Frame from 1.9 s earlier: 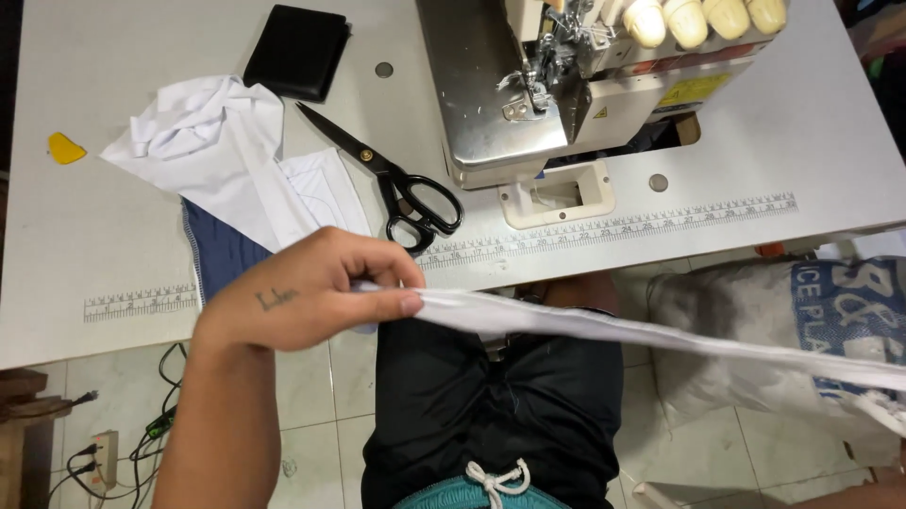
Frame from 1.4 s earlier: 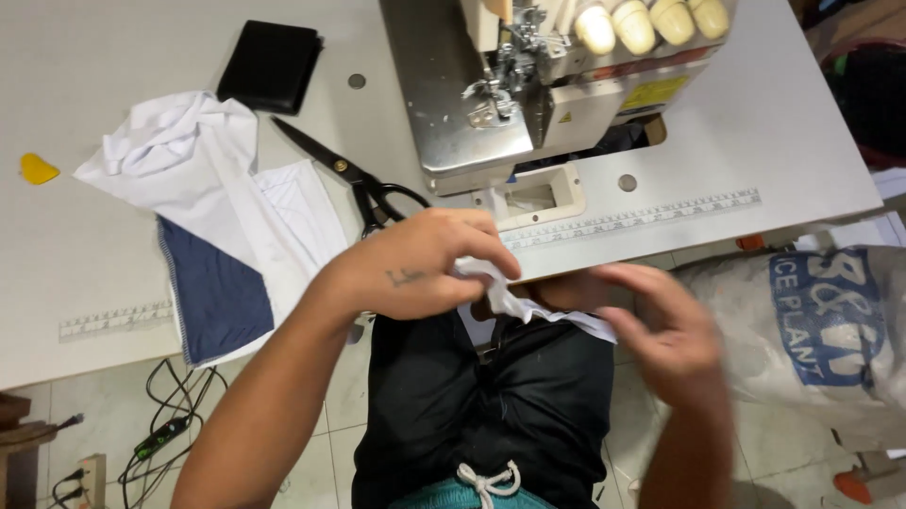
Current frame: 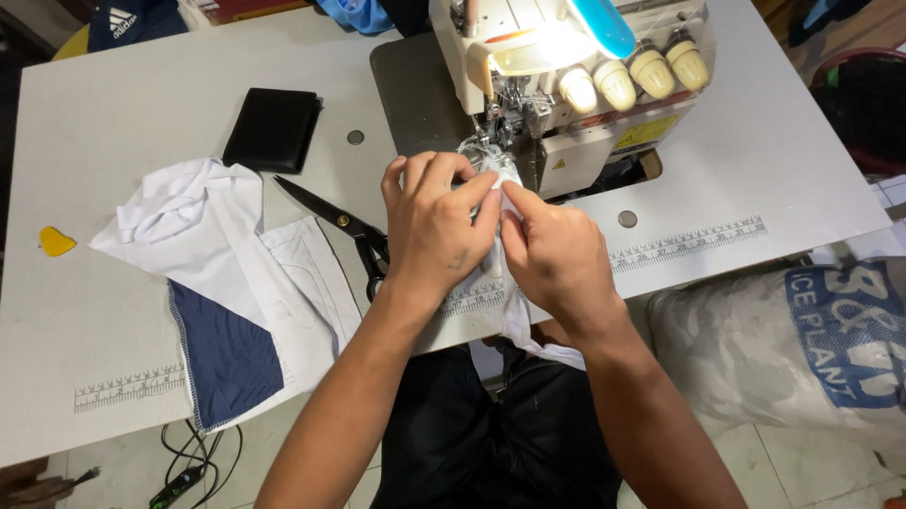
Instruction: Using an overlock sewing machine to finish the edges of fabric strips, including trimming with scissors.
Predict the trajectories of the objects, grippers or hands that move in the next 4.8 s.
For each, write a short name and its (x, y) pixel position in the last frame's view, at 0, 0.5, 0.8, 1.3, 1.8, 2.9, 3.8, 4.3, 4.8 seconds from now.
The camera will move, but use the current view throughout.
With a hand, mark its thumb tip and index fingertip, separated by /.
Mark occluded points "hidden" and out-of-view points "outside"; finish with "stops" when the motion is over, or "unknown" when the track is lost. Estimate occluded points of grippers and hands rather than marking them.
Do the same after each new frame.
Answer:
long white fabric strip: (520, 328) (518, 330) (526, 331) (527, 333) (542, 302) (537, 308) (529, 295) (527, 281) (524, 247)
left hand: (494, 191)/(491, 180) (499, 189)/(495, 189) (492, 193)/(493, 192) (498, 200)/(491, 190) (524, 287)/(520, 276) (531, 270)/(532, 284) (525, 267)/(524, 301) (526, 265)/(518, 310) (529, 257)/(528, 300)
right hand: (510, 217)/(502, 185) (512, 206)/(505, 171) (510, 199)/(519, 153) (518, 193)/(508, 177) (528, 246)/(520, 232) (532, 291)/(522, 286) (530, 309)/(523, 305) (528, 313)/(526, 311) (533, 306)/(524, 307)

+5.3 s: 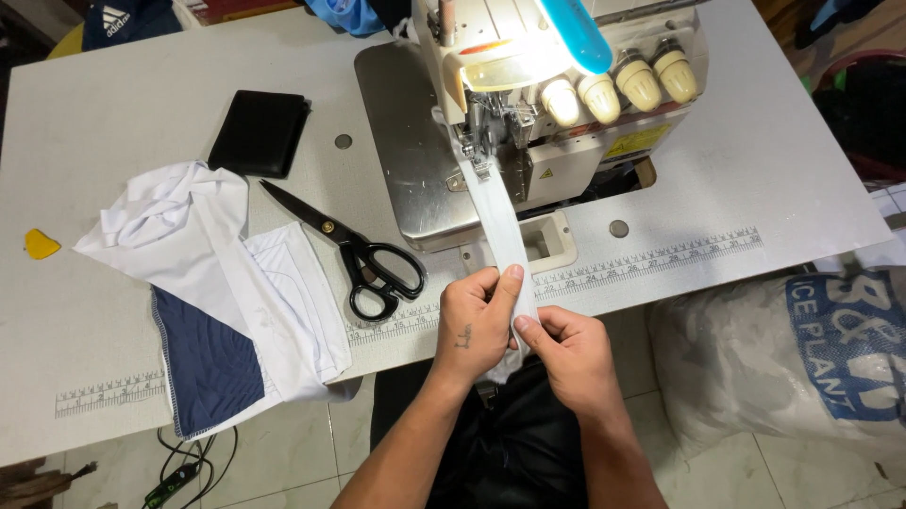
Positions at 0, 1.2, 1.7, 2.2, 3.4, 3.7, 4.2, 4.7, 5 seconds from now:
long white fabric strip: (507, 247) (497, 236) (497, 229) (493, 214) (493, 221) (487, 206) (489, 192) stops
left hand: (518, 269)/(518, 315) (512, 263)/(527, 279) (515, 263)/(530, 278) (513, 257)/(531, 275) (513, 342)/(516, 365) (515, 332)/(517, 361) (526, 300)/(526, 332) (524, 300)/(510, 332) (521, 299)/(507, 327)
right hand: (518, 320)/(509, 322) (514, 328)/(506, 327) (514, 321)/(504, 321) (509, 315)/(502, 309) (520, 314)/(518, 334) (520, 317)/(513, 329) (547, 299)/(535, 309) (530, 266)/(512, 253) (526, 280)/(511, 270)

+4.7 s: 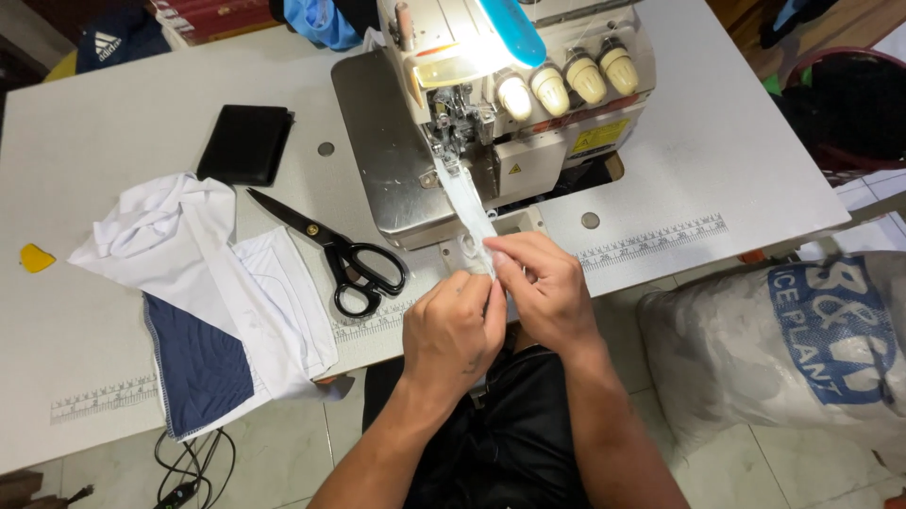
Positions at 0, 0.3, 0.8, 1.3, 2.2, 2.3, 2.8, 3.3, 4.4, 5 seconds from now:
long white fabric strip: (460, 188) (459, 185) (461, 190) (455, 179) (453, 174) (449, 171) (407, 94) (371, 45) (291, 96) (412, 292)
left hand: (494, 284)/(483, 315) (492, 283)/(481, 311) (482, 268)/(488, 277) (466, 230)/(470, 237) (454, 220)/(453, 189) (455, 211)/(453, 187) (449, 194)/(446, 177) (384, 110)/(385, 54) (308, 115)/(294, 118) (442, 343)/(425, 305)
right hand: (500, 253)/(483, 241) (498, 268)/(483, 258) (502, 266)/(489, 266) (497, 239)/(485, 226) (470, 229)/(459, 208) (473, 224)/(463, 201) (465, 223)/(460, 195) (485, 265)/(484, 249) (482, 264)/(478, 264) (480, 267)/(469, 246)

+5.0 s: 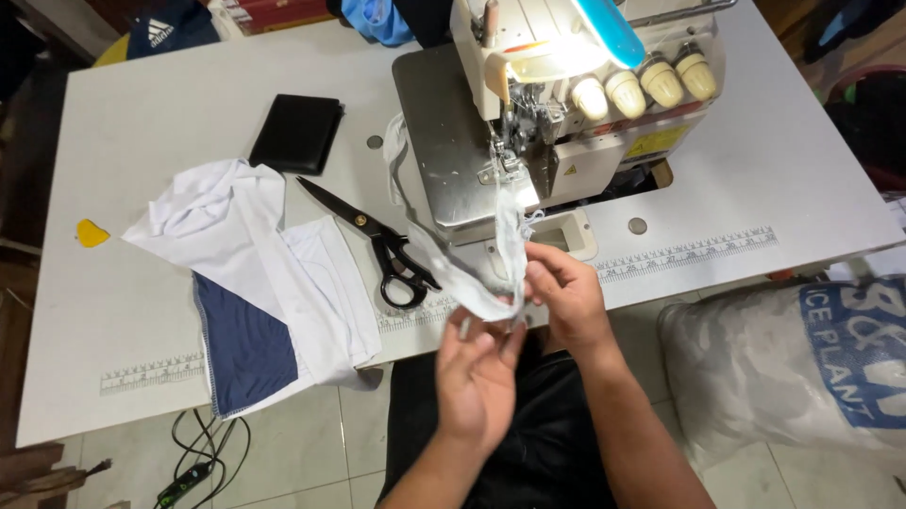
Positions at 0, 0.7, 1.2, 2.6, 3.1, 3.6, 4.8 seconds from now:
long white fabric strip: (460, 287) (493, 275) (519, 307) (555, 370) (551, 346) (613, 366) (623, 392)
left hand: (491, 339)/(473, 301) (509, 336)/(511, 321) (537, 351)/(526, 306) (487, 392)/(489, 398) (413, 330)/(420, 335) (496, 372)/(507, 337) (445, 353)/(453, 353)
right hand: (530, 266)/(517, 245) (584, 229)/(569, 237) (599, 317)/(590, 309) (880, 309)/(866, 290) unknown

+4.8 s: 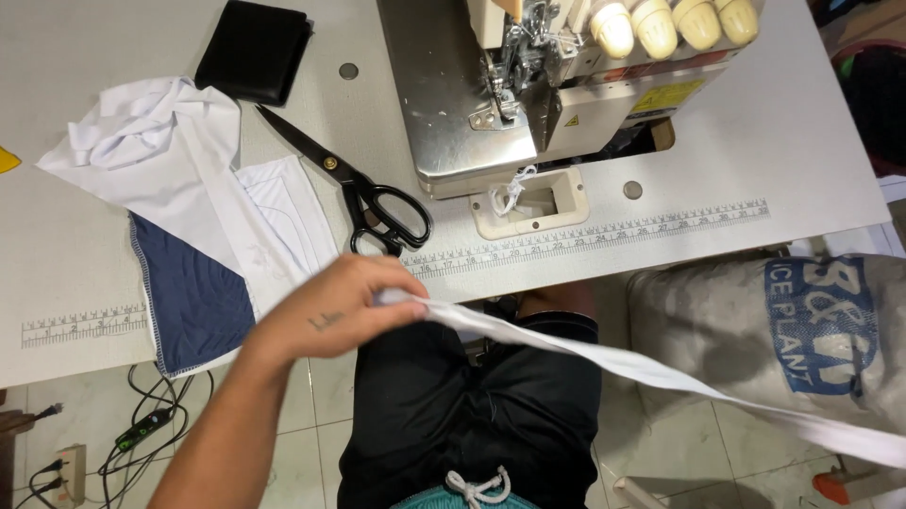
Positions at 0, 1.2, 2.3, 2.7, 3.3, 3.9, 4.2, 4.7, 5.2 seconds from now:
long white fabric strip: (609, 361) (518, 268) (527, 256) (519, 200) (525, 195) (521, 181) (518, 170) (515, 158) (513, 143)
left hand: (422, 314)/(431, 313) (503, 140)/(497, 126) (504, 136)/(493, 132) (500, 135)/(490, 139) (500, 132)/(494, 129) (500, 131)/(495, 125) stops

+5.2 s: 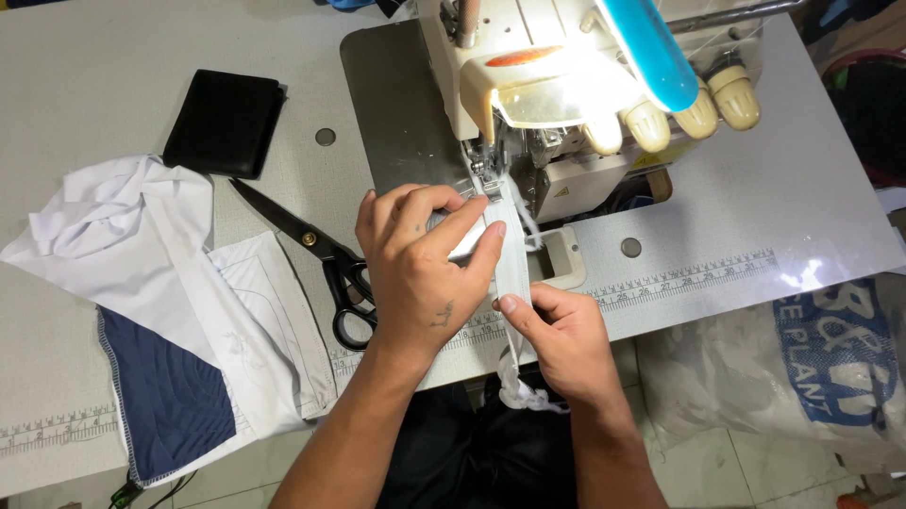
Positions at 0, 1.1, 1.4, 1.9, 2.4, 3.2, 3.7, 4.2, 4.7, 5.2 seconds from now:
long white fabric strip: (507, 238) (505, 225) (505, 223) (367, 20) (387, 19) (267, 259) (445, 429) (426, 433) (405, 428) (369, 330)
left hand: (493, 220)/(487, 212) (491, 216)/(487, 207) (490, 216)/(486, 207) (490, 218)/(481, 200) (435, 178)/(441, 167) (347, 276)/(353, 281) (575, 432)/(546, 455) (545, 406)/(524, 434) (519, 386)/(502, 412) (392, 305)/(400, 320)
right hand: (504, 299)/(502, 319) (509, 285)/(521, 319) (507, 285)/(512, 317) (500, 247)/(495, 269) (504, 285)/(493, 292) (514, 283)/(505, 286) (560, 285)/(521, 280) (521, 304)/(510, 322) (513, 303)/(503, 323) (512, 306)/(502, 313)

